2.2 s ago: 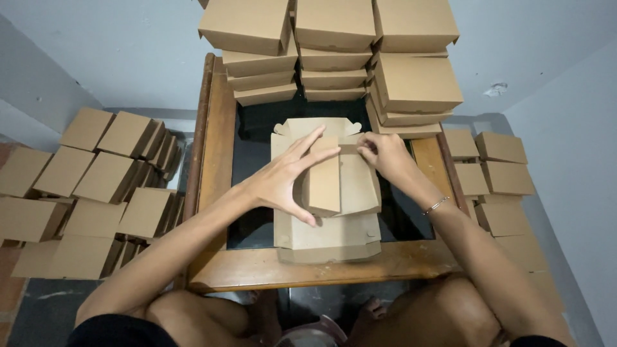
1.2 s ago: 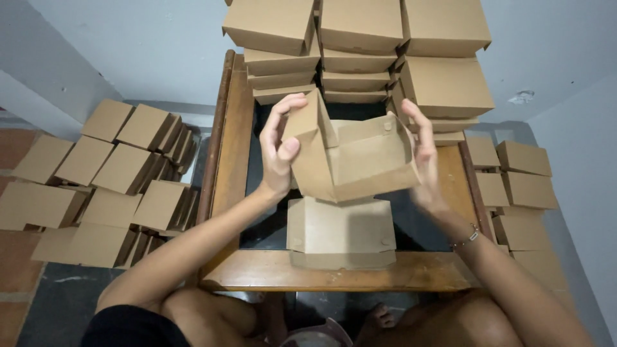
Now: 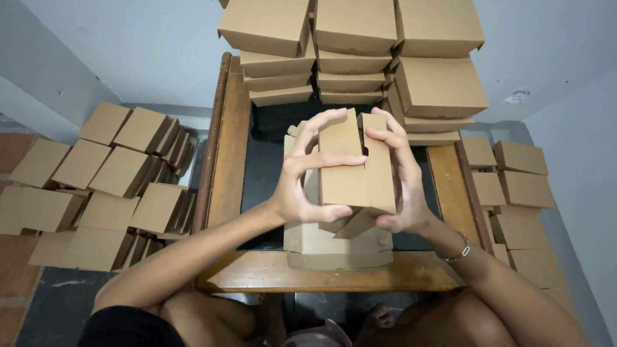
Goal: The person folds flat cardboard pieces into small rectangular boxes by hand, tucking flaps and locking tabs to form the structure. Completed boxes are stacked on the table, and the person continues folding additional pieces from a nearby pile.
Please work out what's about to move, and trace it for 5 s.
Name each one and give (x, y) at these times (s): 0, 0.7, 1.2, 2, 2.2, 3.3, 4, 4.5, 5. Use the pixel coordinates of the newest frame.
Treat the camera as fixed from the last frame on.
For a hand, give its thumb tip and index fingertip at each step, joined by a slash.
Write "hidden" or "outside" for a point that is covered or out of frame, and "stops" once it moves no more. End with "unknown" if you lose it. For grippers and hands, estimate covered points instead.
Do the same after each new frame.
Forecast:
brown cardboard box with lid: (355, 169) (354, 173) (347, 181) (338, 131) (341, 134) (339, 142) (334, 154) (336, 149) (353, 132)
left hand: (352, 217)/(362, 159) (329, 145)/(328, 112) (334, 137)/(334, 129) (328, 146)/(297, 106) (333, 158)/(305, 118) (321, 159)/(307, 127) (326, 187)/(326, 141) (332, 184)/(326, 130) (348, 164)/(322, 102)
right hand: (376, 238)/(370, 128) (375, 241)/(370, 134) (362, 246)/(354, 142) (367, 146)/(384, 110) (346, 167)/(383, 113) (360, 160)/(369, 130) (354, 178)/(351, 153) (363, 175)/(359, 149) (390, 164)/(395, 138)

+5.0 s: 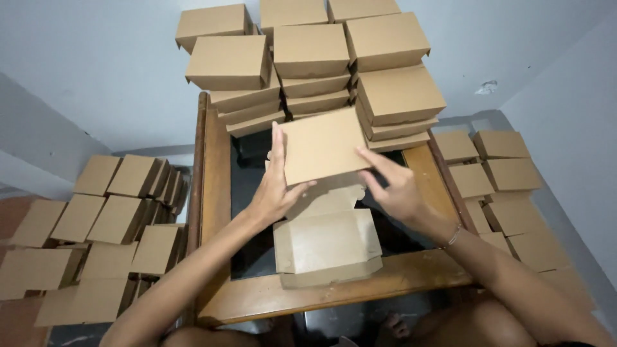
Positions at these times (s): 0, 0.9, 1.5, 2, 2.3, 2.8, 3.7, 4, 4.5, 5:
brown cardboard box with lid: (323, 147) (418, 81) (404, 72) stops
flat die-cut cardboard box blank: (324, 210) (324, 210) (322, 205) (321, 201) (318, 201) stops
left hand: (317, 179)/(283, 125) (407, 118)/(376, 75) (306, 161)/(297, 136) (304, 160)/(296, 136) (301, 159)/(294, 133) (289, 154)/(295, 135) (275, 154)/(269, 156) (280, 153)/(276, 154) (294, 158)/(300, 139) (279, 154)/(299, 142)
right hand: (358, 172)/(356, 148) (437, 104)/(476, 82) (335, 171)/(329, 149) (310, 151)/(311, 133) (310, 149)/(309, 133) (317, 148)/(315, 132) (326, 145)/(323, 146) (328, 145)/(316, 147) (322, 156)/(313, 153) (288, 178)/(279, 155)

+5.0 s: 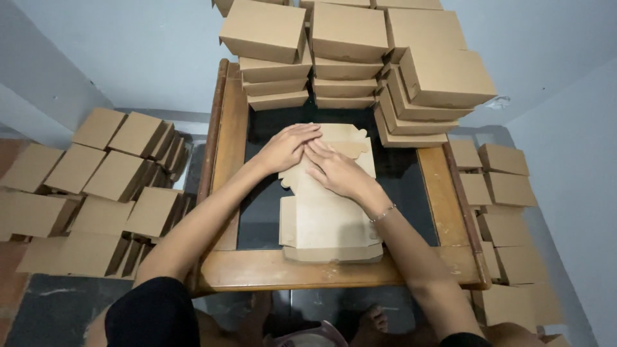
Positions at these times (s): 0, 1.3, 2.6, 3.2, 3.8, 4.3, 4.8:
flat die-cut cardboard box blank: (328, 197) (333, 193) (335, 185) (335, 185) (330, 192) stops
left hand: (301, 143)/(322, 133) (332, 165)/(334, 152) (336, 151)/(337, 140) (339, 156)/(356, 158) (322, 196)/(348, 174) (345, 229)/(359, 188) (348, 243)/(367, 204)
right hand: (310, 170)/(303, 145) (350, 158)/(351, 155) (326, 195)/(330, 180) (320, 195)/(321, 180) (363, 156)/(361, 153) (350, 167)/(344, 165) (331, 171)/(339, 167)

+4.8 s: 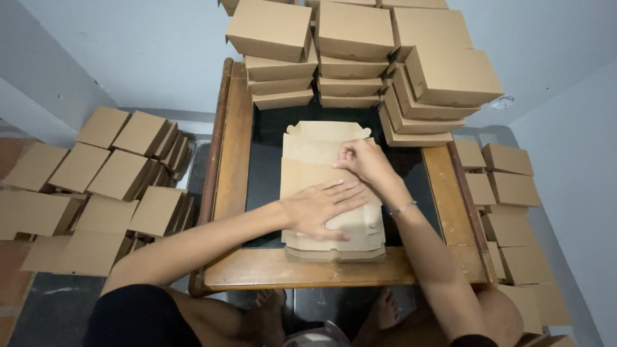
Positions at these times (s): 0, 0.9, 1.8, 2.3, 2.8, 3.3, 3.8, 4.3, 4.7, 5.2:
flat die-cut cardboard box blank: (331, 193) (331, 191) (332, 185) (328, 185) (330, 183) (329, 178) (330, 171) (331, 160) (332, 171) (326, 177)
left hand: (348, 241)/(368, 201) (323, 224)/(336, 174) (332, 203)/(334, 160) (314, 174)/(315, 167) (319, 148)/(328, 146) (310, 139)/(326, 141) (307, 141)/(306, 145) (318, 136)/(322, 140) (332, 162)/(341, 161) (317, 189)/(342, 172)
right hand: (332, 168)/(340, 164) (350, 165)/(364, 165) (358, 155)/(369, 161) (380, 147)/(380, 150) (334, 183)/(343, 179) (325, 197)/(334, 187) (352, 179)/(358, 173) (336, 184)/(341, 174) (318, 196)/(324, 175) (339, 205)/(345, 196)

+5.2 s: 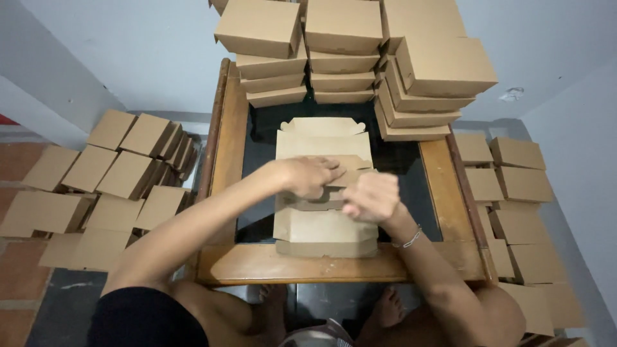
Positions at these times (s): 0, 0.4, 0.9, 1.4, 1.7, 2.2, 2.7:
flat die-cut cardboard box blank: (326, 176) (330, 182) (326, 175) (329, 176) (326, 191) stops
left hand: (317, 189)/(343, 171) (327, 209)/(339, 175) (310, 174)/(322, 150) (322, 165)/(325, 156) (341, 209)/(340, 185) (343, 220)/(349, 191) (324, 214)/(336, 175)
right hand: (338, 204)/(344, 196) (343, 164)/(341, 160) (341, 165)/(337, 154) (342, 164)/(343, 158) (336, 165)/(340, 161) (308, 160)/(316, 157) (333, 162)/(344, 162)

